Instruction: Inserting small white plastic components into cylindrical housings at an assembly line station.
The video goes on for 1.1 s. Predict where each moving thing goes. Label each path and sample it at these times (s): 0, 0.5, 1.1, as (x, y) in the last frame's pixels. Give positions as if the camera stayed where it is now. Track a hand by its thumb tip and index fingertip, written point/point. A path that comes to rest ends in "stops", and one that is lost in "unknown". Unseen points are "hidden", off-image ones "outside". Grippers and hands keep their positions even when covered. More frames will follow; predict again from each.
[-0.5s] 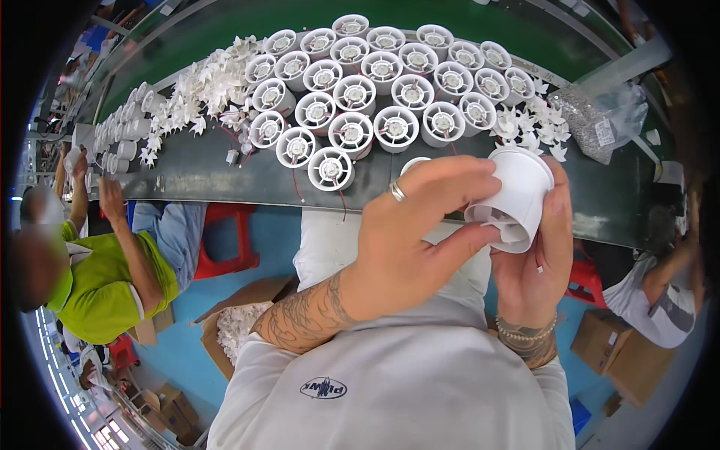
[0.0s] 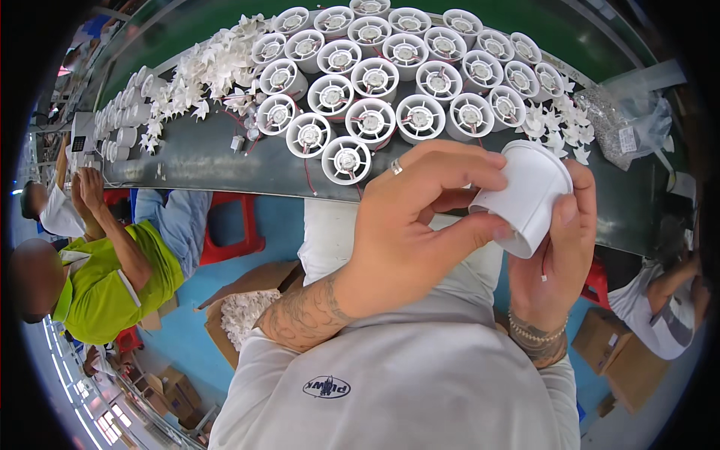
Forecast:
white cylindrical plastic housing: (523, 198) (506, 237) (619, 174)
left hand: (498, 229)/(501, 175) (483, 269)/(489, 231) (208, 124)/(196, 110)
right hand: (565, 196)/(552, 163) (529, 227)/(520, 208) (597, 192)/(611, 180)

